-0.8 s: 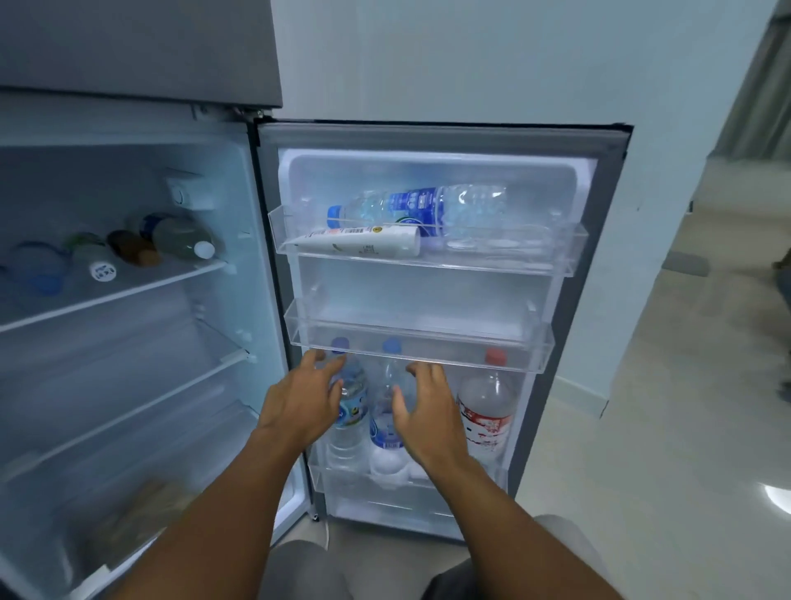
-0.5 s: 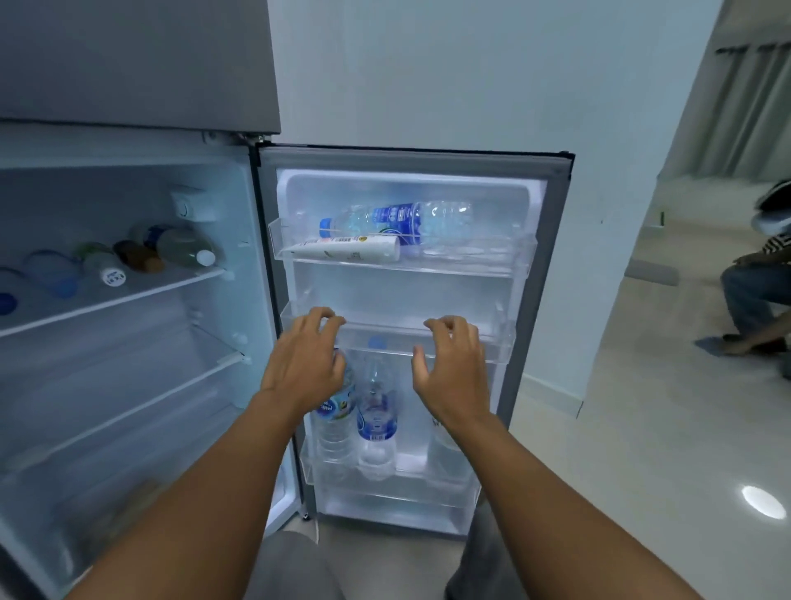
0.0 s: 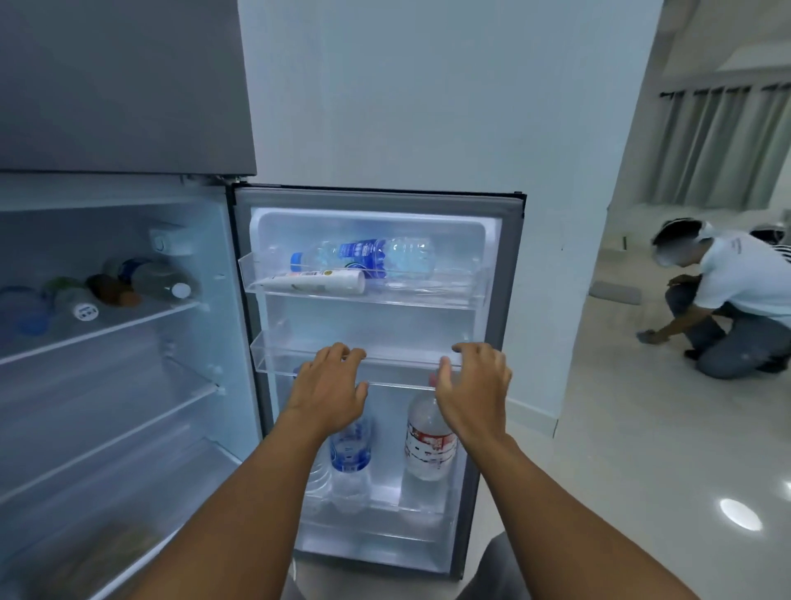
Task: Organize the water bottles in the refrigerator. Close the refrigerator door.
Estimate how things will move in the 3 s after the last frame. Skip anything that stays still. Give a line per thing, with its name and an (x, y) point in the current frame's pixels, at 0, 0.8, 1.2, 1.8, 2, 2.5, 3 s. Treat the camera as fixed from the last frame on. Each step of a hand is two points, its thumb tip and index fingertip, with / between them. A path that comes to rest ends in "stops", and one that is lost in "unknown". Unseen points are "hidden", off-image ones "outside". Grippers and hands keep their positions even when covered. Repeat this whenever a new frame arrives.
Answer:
grey lower refrigerator door: (374, 365) (393, 433) (363, 552) (196, 554) (134, 528) (123, 444) (131, 394)
left hand: (365, 378)/(362, 351) (338, 413)/(330, 427) (338, 501)/(306, 453) (204, 569)/(61, 470) (64, 575)/outside outside (25, 431)/outside
right hand: (446, 359)/(453, 349) (470, 378)/(481, 383) (433, 433)/(405, 467) (282, 405)/(283, 388) (228, 394)/(241, 361) (165, 364)/(190, 313) (155, 364)/(166, 308)

